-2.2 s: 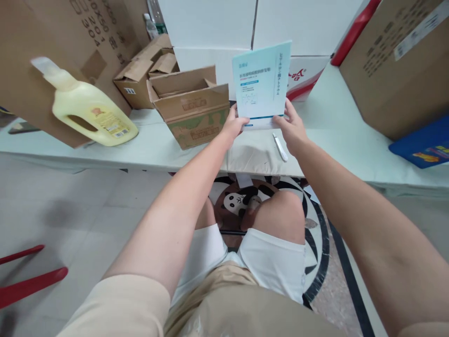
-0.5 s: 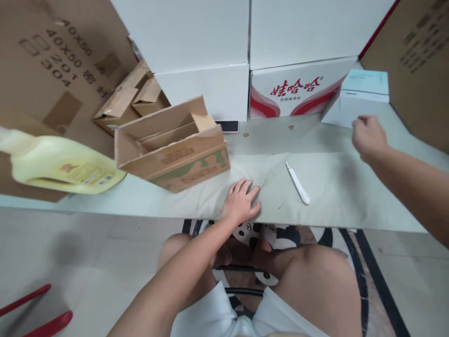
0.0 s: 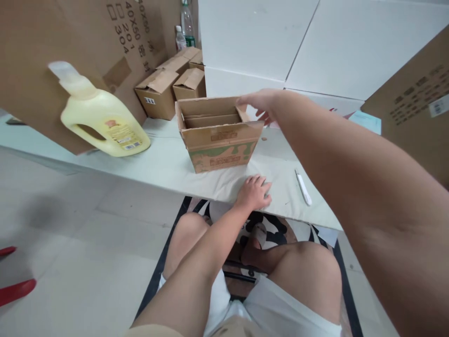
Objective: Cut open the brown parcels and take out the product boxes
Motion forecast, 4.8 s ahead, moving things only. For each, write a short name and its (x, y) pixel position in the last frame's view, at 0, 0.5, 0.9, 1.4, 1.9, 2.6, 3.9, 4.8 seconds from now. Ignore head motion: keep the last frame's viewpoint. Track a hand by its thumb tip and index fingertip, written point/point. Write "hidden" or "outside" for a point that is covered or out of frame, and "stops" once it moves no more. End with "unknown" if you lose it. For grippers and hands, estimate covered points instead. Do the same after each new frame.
brown carton with green print: (220, 135) (224, 144) (324, 134) (401, 168) (385, 145) (371, 124) stops
plain brown parcel: (158, 93) (158, 93) (158, 93) (158, 93) (158, 93) (158, 93) (164, 94) (257, 175)
left hand: (269, 196)/(270, 186) (269, 196)/(269, 187) (268, 195)/(270, 184) (269, 194)/(270, 183) (267, 194)/(269, 183) (268, 194)/(269, 184) (171, 102)/(150, 91) (238, 164)/(233, 157)
right hand: (237, 105)/(248, 108) (263, 138)/(260, 137) (367, 181)/(365, 175) (444, 207)/(448, 199) unknown

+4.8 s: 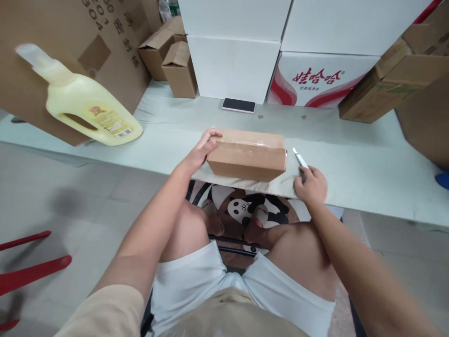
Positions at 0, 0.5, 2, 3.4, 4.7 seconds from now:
white utility knife: (302, 162) (334, 160) (349, 165) (348, 160) hidden
plain brown parcel: (247, 154) (250, 154) (259, 158) (260, 157) (267, 147)
left hand: (222, 142)/(219, 137) (223, 147)/(222, 136) (233, 151)/(225, 142) (233, 149)/(224, 132) (218, 150)/(230, 152)
right hand: (298, 177)/(298, 168) (321, 172)/(328, 159) (354, 149)/(339, 164) (358, 155)/(349, 160) (309, 170)/(279, 163)

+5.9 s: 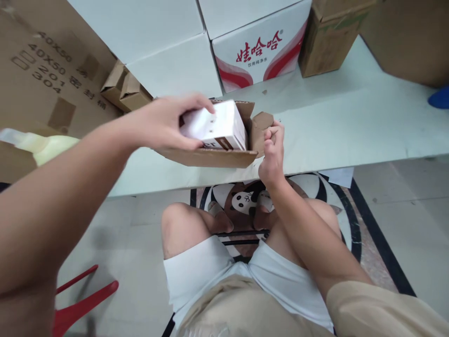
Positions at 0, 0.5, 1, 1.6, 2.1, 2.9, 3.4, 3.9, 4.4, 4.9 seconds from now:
plain brown parcel: (214, 140) (210, 143) (155, 120) stops
white Super Meal box: (216, 126) (153, 104) (81, 78) (207, 111) (199, 89) (327, 103) (321, 71) (312, 51) (297, 56) (297, 56)
right hand: (267, 141)/(260, 140) (233, 150)/(246, 127) (193, 148)/(198, 131) (228, 133)/(239, 124) (227, 118)/(239, 105) (315, 135)/(331, 112) (302, 109)/(322, 85) (295, 92)/(311, 64) (240, 122)/(234, 103) (178, 130)/(179, 127)

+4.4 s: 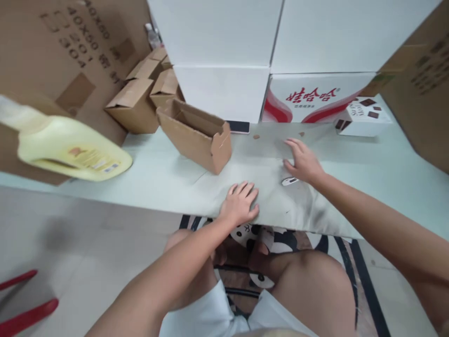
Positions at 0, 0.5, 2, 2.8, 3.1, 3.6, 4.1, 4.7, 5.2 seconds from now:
white utility knife: (290, 181) (290, 181) (290, 181) (290, 181) (290, 181) (290, 181) (290, 181) (290, 181) (303, 179)
plain brown parcel: (196, 136) (199, 137) (373, 105) (358, 118) stops
plain brown parcel: (133, 105) (133, 105) (133, 105) (133, 105) (132, 104) (140, 112) (156, 136) (238, 179) (240, 179)
right hand: (283, 161)/(281, 141) (222, 155)/(225, 152) (371, 126)/(383, 106) (254, 201)/(256, 192) (252, 202)/(255, 194) (252, 202)/(254, 194) (255, 202)/(256, 194) (267, 201)/(265, 191) (292, 182)/(288, 178)

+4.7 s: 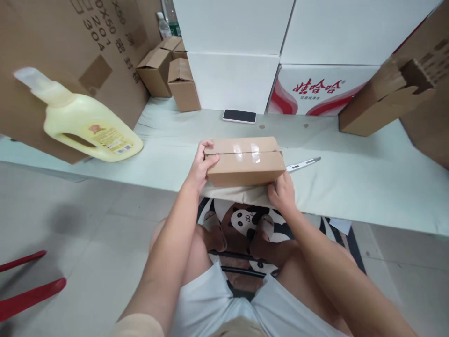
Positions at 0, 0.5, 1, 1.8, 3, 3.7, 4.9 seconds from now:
white utility knife: (303, 165) (306, 165) (350, 157) (298, 162) (314, 160) (313, 159) (327, 168)
plain brown parcel: (244, 162) (246, 162) (259, 163) (258, 163) (260, 163) (259, 162) (253, 165)
left hand: (220, 156)/(212, 146) (218, 157)/(212, 145) (233, 160)/(223, 143) (237, 161)/(226, 146) (238, 161)/(226, 148) (238, 162)/(226, 147) (226, 152)/(209, 150)
right hand: (272, 183)/(270, 174) (295, 167)/(291, 164) (341, 157)/(347, 159) (290, 161)/(304, 162) (308, 157)/(319, 158) (306, 156)/(321, 157) (312, 176)/(308, 173)

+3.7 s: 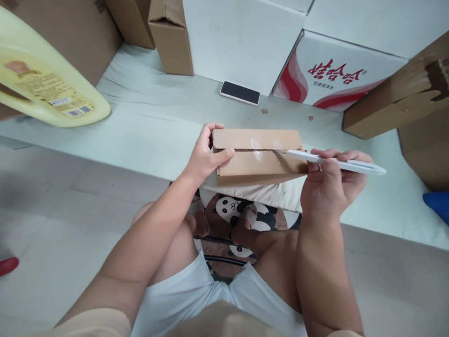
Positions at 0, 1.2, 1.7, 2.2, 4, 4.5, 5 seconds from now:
white utility knife: (331, 162) (329, 170) (320, 173) stops
plain brown parcel: (258, 154) (256, 158) (260, 161) (264, 165) (273, 154) (269, 136) hidden
yellow product box: hidden (260, 163) (260, 163) (260, 163) (276, 146) hidden hidden
left hand: (237, 152)/(222, 130) (223, 137)/(201, 131) (224, 147)/(229, 146) (218, 144)/(208, 137) (287, 154)/(278, 130) unknown
right hand: (326, 158)/(342, 161) (311, 176)/(307, 173) (343, 177)/(311, 172) (316, 201)/(280, 183) (270, 190)/(307, 152) (265, 166)/(302, 144) (296, 174)/(266, 146)

